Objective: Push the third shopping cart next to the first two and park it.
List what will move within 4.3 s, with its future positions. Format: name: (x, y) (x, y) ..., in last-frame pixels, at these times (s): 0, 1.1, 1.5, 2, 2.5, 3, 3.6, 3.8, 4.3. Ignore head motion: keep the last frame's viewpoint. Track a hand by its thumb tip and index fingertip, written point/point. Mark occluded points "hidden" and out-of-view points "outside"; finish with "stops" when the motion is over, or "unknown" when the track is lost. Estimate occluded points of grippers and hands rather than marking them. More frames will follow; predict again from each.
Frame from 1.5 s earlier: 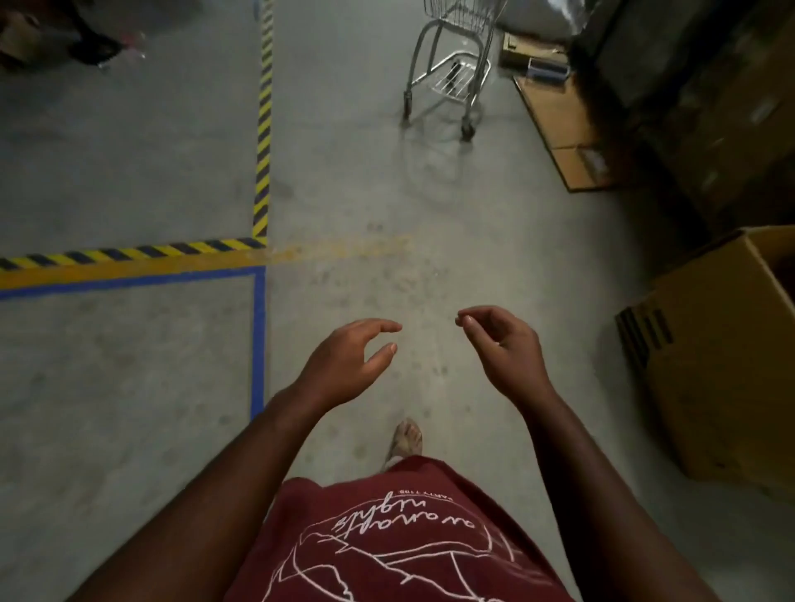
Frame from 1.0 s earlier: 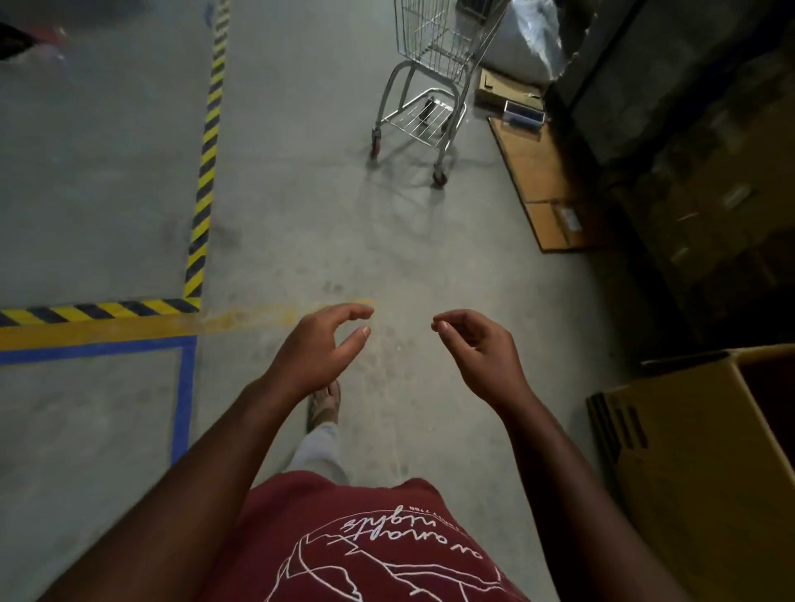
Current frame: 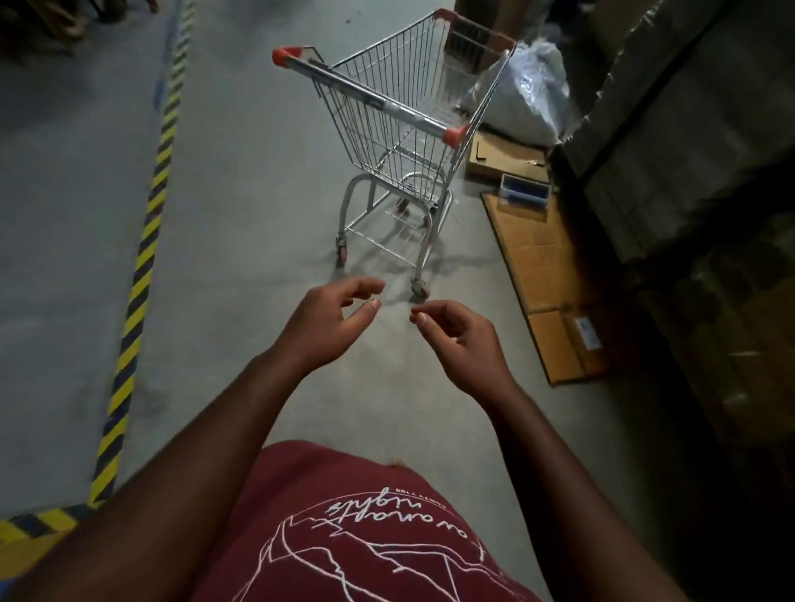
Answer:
metal shopping cart with red corners: (400, 130) (396, 4) (442, 35) (417, 124) (348, 356) outside outside hidden hidden
left hand: (377, 300)/(383, 285) (388, 82)/(371, 99) (423, 116)/(396, 131) (441, 226)/(414, 225) (412, 411)/(381, 409) outside outside outside outside
right hand: (420, 316)/(415, 312) (426, 132)/(433, 121) (469, 149)/(468, 142) (444, 229)/(453, 221) (413, 390)/(415, 373) (403, 587)/(394, 561) outside outside outside

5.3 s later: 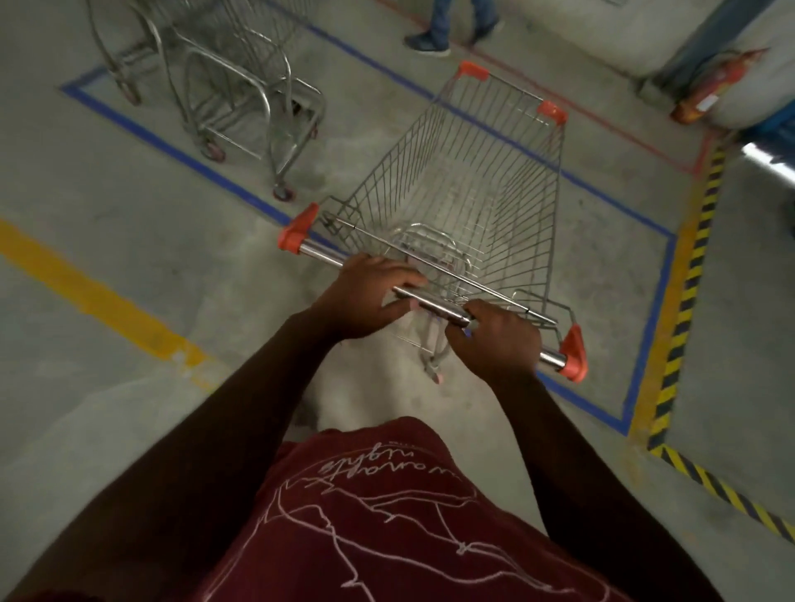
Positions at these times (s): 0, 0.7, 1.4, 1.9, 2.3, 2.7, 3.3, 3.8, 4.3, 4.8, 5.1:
metal shopping cart with red corners: (453, 211) (421, 95) (406, 33) (380, 10) (365, 9) (348, 5) (348, 5) (352, 6) (351, 6) outside (340, 13)
left hand: (416, 302)/(420, 283) (334, 104)/(321, 103) (320, 13)/(312, 19) outside outside outside outside outside outside outside outside
right hand: (452, 327)/(470, 322) (391, 151)/(405, 153) (368, 60)/(383, 66) (321, 36)/(330, 37) (315, 34)/(326, 38) (298, 35)/(308, 36) (296, 35)/(304, 33) (298, 32)/(307, 33) (297, 23)/(308, 25) outside outside

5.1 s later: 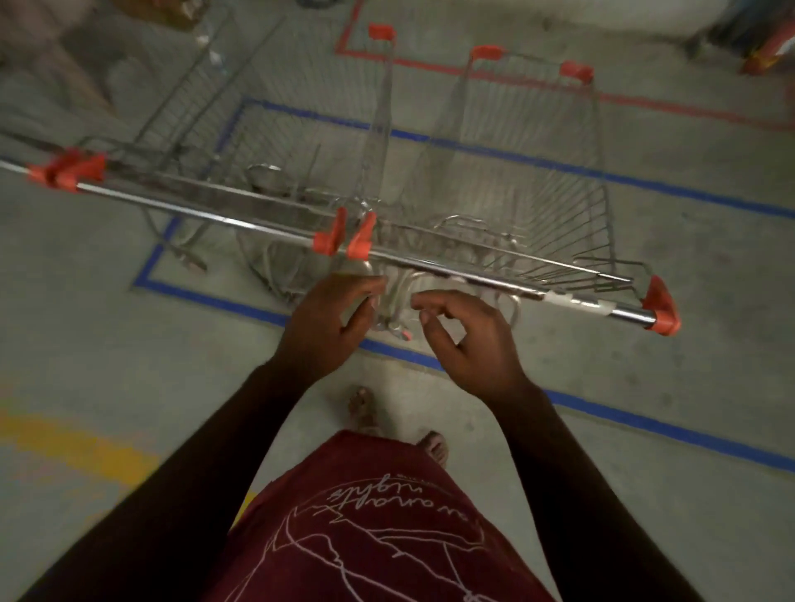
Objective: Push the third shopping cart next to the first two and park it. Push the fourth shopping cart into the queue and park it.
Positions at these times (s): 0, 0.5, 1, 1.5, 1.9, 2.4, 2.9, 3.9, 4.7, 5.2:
left hand: (369, 300)/(379, 282) (128, 408)/(124, 383) outside outside outside outside outside outside outside outside
right hand: (429, 313)/(418, 297) (141, 381)/(133, 368) outside outside outside outside outside outside outside outside

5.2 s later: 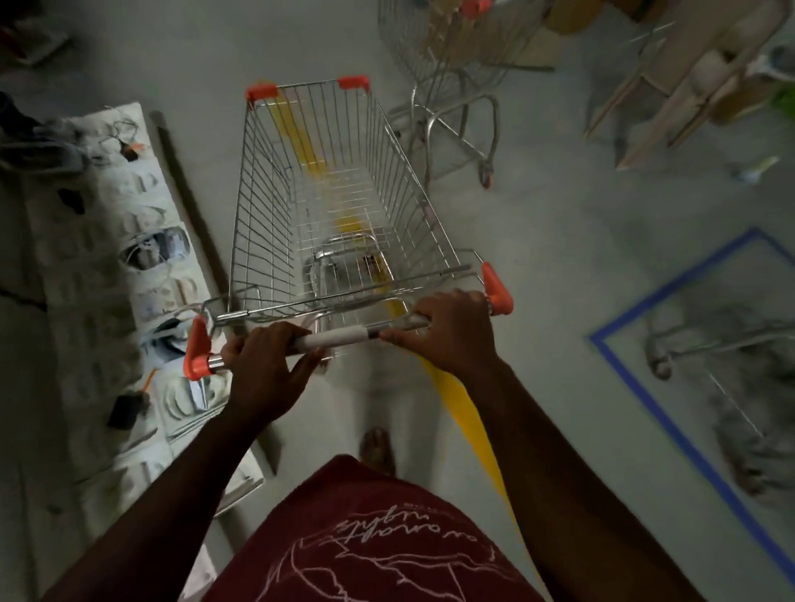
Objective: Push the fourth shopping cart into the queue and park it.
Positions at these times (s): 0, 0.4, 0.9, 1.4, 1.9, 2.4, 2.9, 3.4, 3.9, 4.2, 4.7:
metal shopping cart with red corners: (333, 223) (408, 333) (491, 426) outside outside outside outside hidden hidden hidden hidden
left hand: (318, 350)/(302, 342) (334, 473)/(321, 449) (351, 529)/(348, 498) outside/(410, 601) outside outside outside outside unknown
right hand: (383, 331)/(426, 329) (416, 489)/(463, 479) outside outside outside outside outside outside unknown

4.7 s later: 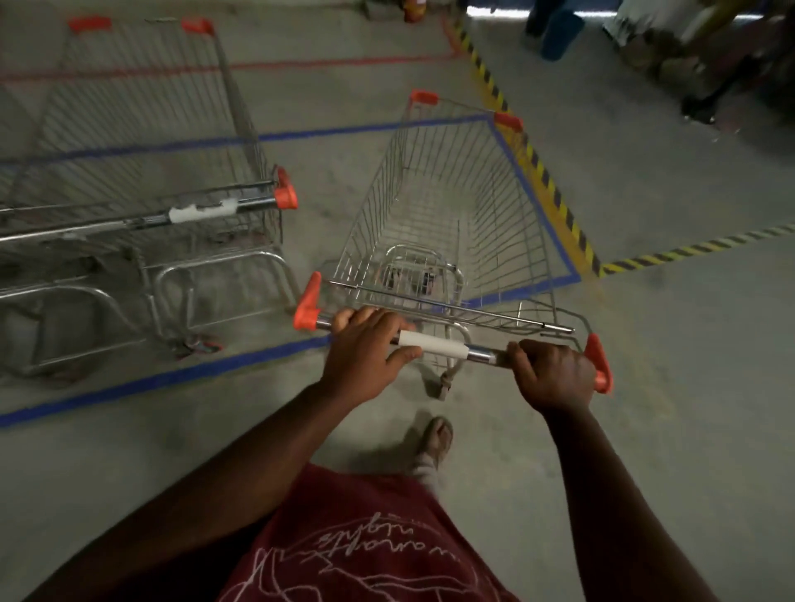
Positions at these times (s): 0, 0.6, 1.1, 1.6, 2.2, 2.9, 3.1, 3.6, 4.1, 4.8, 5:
metal shopping cart with red corners: (441, 230) (401, 173) (388, 159) (370, 152) (361, 153) (353, 153) (356, 153) (363, 157) (359, 159) stops
left hand: (417, 348)/(404, 332) (444, 229)/(437, 215) (416, 203)/(413, 188) (371, 190)/(348, 183) (341, 194)/(326, 190) (338, 193)/(324, 182) (344, 198)/(323, 186) (350, 197)/(329, 194) (353, 199)/(330, 200) (352, 200)/(332, 199) (354, 193)/(332, 193)
right hand: (515, 343)/(526, 363) (520, 201)/(534, 219) (486, 169)/(490, 177) (443, 170)/(450, 168) (444, 167)/(449, 169) (442, 159)/(445, 160) (441, 163)/(444, 165) (454, 169)/(451, 172) (450, 181)/(452, 177) stops

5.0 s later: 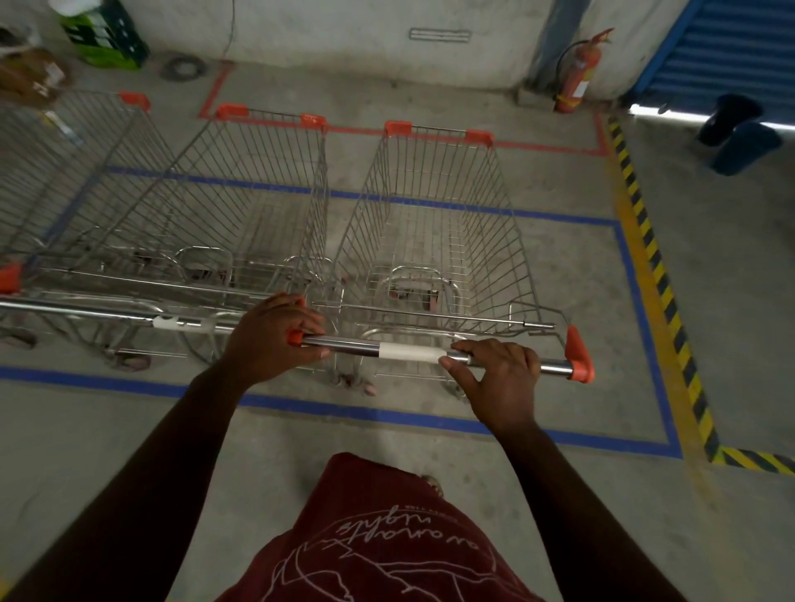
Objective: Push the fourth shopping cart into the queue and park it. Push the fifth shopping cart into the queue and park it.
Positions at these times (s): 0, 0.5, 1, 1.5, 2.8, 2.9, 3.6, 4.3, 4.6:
left hand: (329, 351)/(321, 333) (327, 348)/(315, 309) (296, 413)/(297, 402) outside outside outside outside outside outside
right hand: (448, 356)/(459, 348) (451, 361)/(461, 340) (371, 407)/(360, 393) outside outside outside outside outside outside

